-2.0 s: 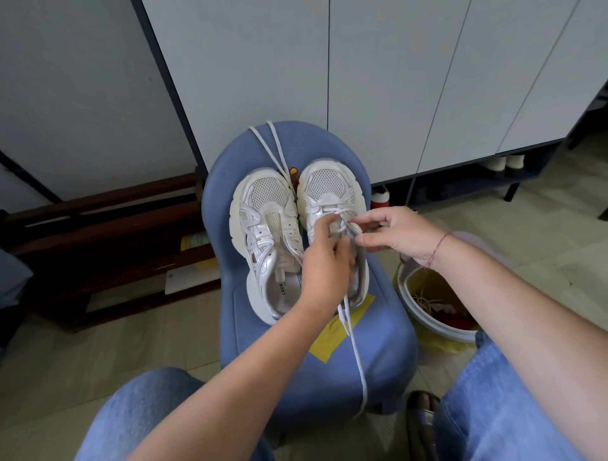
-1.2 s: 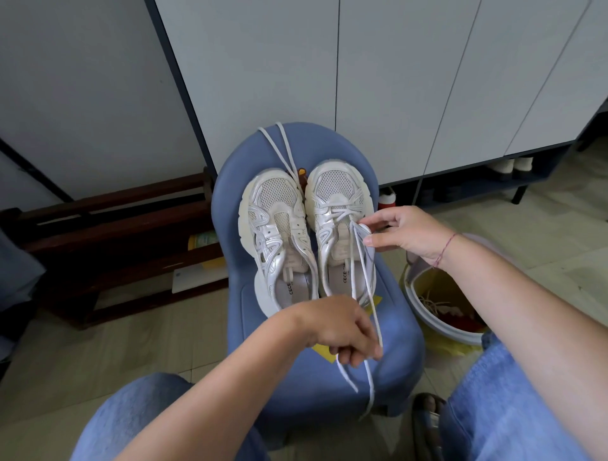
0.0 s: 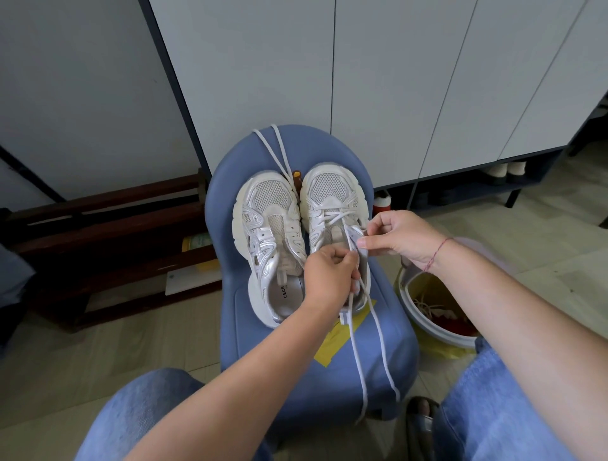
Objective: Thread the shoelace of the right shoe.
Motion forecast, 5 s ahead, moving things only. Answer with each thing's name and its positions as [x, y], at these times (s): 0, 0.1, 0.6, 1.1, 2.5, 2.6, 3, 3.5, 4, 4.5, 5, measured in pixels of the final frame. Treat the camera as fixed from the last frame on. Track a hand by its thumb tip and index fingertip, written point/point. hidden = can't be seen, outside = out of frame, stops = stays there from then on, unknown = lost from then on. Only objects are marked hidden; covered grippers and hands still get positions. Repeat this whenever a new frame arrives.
white shoelace: [357, 285] [356, 287] [354, 292] [357, 289] [342, 237] [344, 249] [352, 228] [345, 227] [344, 221] [330, 205] [333, 205]
left hand: [350, 252]/[354, 261] [355, 273]/[358, 281] [365, 314]/[364, 330] [350, 287]/[348, 283] [298, 227]/[307, 252] [303, 228]/[312, 252] [299, 226]/[313, 248] [305, 230]/[321, 247] [316, 212]/[320, 218] [303, 208]/[307, 211] [310, 215]/[311, 221]
right hand: [358, 245]/[370, 236] [359, 246]/[371, 236] [356, 245]/[367, 236] [354, 245]/[364, 238] [344, 203]/[336, 183] [308, 230]/[298, 221] [398, 184]/[391, 179] [354, 197]/[353, 203] [316, 184]/[316, 189] [335, 219]/[326, 231] [335, 226]/[321, 225]

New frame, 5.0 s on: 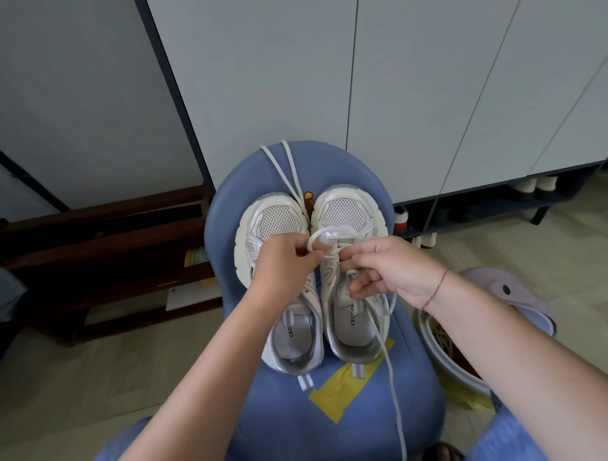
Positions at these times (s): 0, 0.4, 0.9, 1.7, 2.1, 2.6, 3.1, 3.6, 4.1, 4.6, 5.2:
white shoelace: [350, 236] [347, 238] [348, 239] [348, 238] [348, 238] [347, 245] [349, 274] [358, 287] [349, 272] [347, 290] [337, 309]
left hand: [322, 246]/[324, 253] [317, 252]/[322, 255] [312, 250]/[316, 257] [322, 250]/[326, 251] [329, 258]/[320, 247] [336, 273]/[321, 252] [322, 262]/[320, 254] stops
right hand: [352, 260]/[335, 258] [348, 262]/[337, 258] [347, 262]/[336, 256] [348, 261]/[335, 256] [339, 264]/[333, 264] [335, 274]/[330, 277] [352, 304]/[359, 314] [356, 351]/[365, 368] [331, 294]/[338, 310] [341, 322]/[337, 315] [336, 357]/[339, 370]

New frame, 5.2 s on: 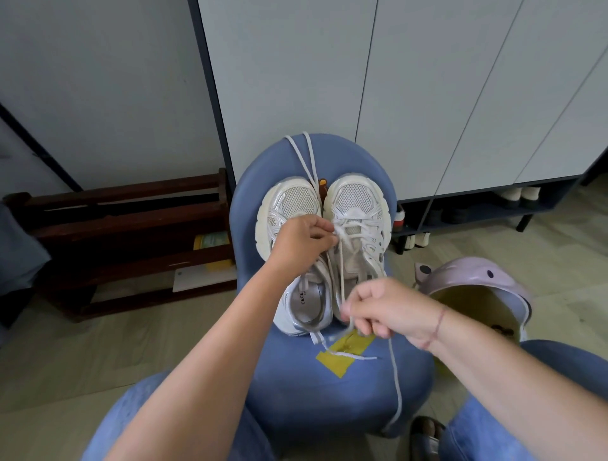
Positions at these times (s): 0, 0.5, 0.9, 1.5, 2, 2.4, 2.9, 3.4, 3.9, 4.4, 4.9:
white shoelace: [350, 271] [348, 285] [358, 288] [376, 261] [374, 281] [377, 269] [384, 274] [353, 252] [354, 241] stops
left hand: [333, 238]/[332, 231] [334, 238]/[333, 231] [344, 237]/[338, 229] [335, 235]/[335, 258] [403, 279]/[398, 276] [359, 247]/[339, 268] [384, 261]/[383, 277] [343, 234]/[348, 250] [345, 231]/[348, 243] [345, 231]/[344, 239] [346, 235]/[346, 231]
right hand: [347, 312]/[350, 319] [351, 432]/[361, 440] [357, 365]/[366, 379] [407, 271]/[400, 284] [387, 293]/[374, 295] [400, 269]/[402, 280] [387, 260]/[389, 267] [357, 274]/[357, 264] [360, 252]/[353, 240] [374, 249]/[359, 242] [375, 250]/[359, 246]

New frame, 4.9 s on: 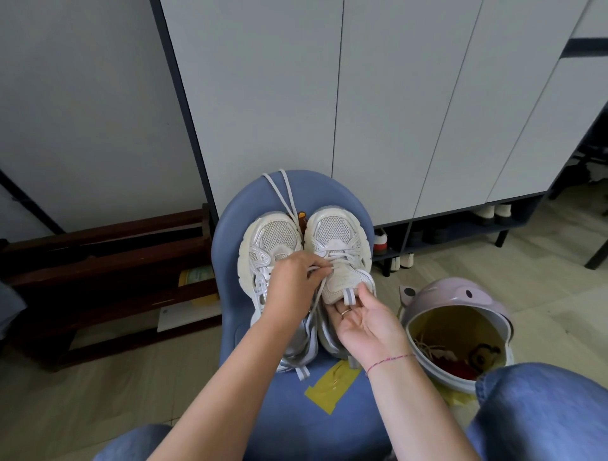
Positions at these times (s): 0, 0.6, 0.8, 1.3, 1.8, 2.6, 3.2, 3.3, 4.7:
white shoelace: [333, 267] [331, 266] [332, 265] [332, 266] [335, 265] [353, 269] [334, 268] stops
left hand: [325, 266]/[325, 261] [316, 268]/[319, 275] [315, 269]/[317, 277] [327, 262]/[328, 260] [328, 262]/[326, 247] [313, 263]/[352, 274] [341, 265]/[353, 268] stops
right hand: [353, 279]/[338, 276] [353, 278]/[338, 275] [353, 278]/[338, 275] [349, 280]/[337, 277] [349, 280]/[338, 278] [357, 256]/[363, 269] [339, 284]/[339, 265] [340, 283]/[340, 264] [336, 266]/[338, 265]

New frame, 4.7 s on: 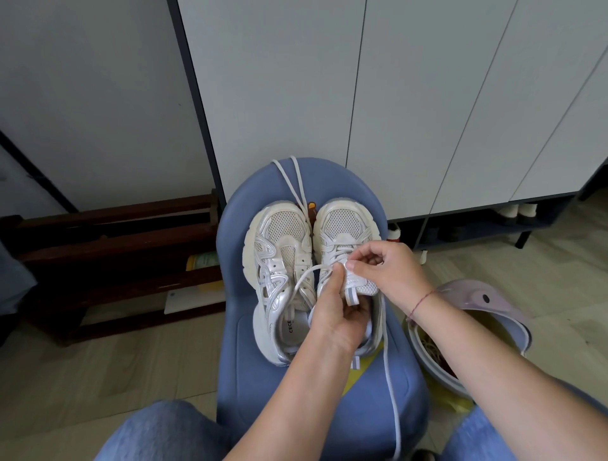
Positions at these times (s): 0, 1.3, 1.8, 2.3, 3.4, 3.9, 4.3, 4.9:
white shoelace: [340, 263] [341, 264] [345, 263] [352, 261] [344, 265] [342, 264] [358, 262] [350, 260]
left hand: [346, 262]/[360, 265] [348, 264]/[361, 266] [356, 265]/[364, 268] [367, 278]/[365, 270] stops
right hand: [345, 263]/[347, 261] [350, 258]/[349, 259] [364, 245]/[358, 240] [400, 239]/[403, 249] [350, 262]/[357, 265] [350, 260]/[357, 258] [380, 249]/[394, 269] [357, 257]/[364, 266]

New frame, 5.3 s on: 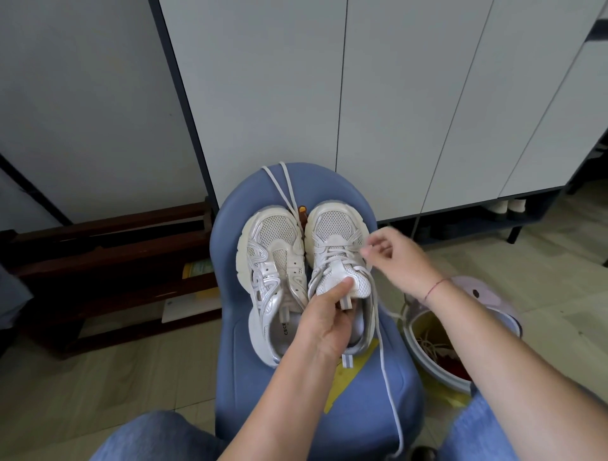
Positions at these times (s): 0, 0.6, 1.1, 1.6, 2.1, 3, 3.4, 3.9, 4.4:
white shoelace: [350, 260] [346, 261] [354, 262] [373, 299] [368, 300] [368, 290] [359, 292] [366, 275] [355, 265]
left hand: [359, 281]/[358, 275] [356, 278]/[356, 273] [355, 276]/[354, 277] [378, 300]/[384, 309] [357, 298]/[363, 320] [353, 300]/[358, 312] [352, 293]/[355, 313] [335, 279]/[349, 302] [352, 286]/[351, 286]
right hand: [360, 249]/[365, 248] [345, 255]/[349, 262] [364, 244]/[370, 256] [359, 286]/[372, 301] [374, 269]/[364, 262] [376, 275]/[379, 280] [355, 295]/[341, 288] [362, 259]/[365, 262] [350, 259]/[351, 264]

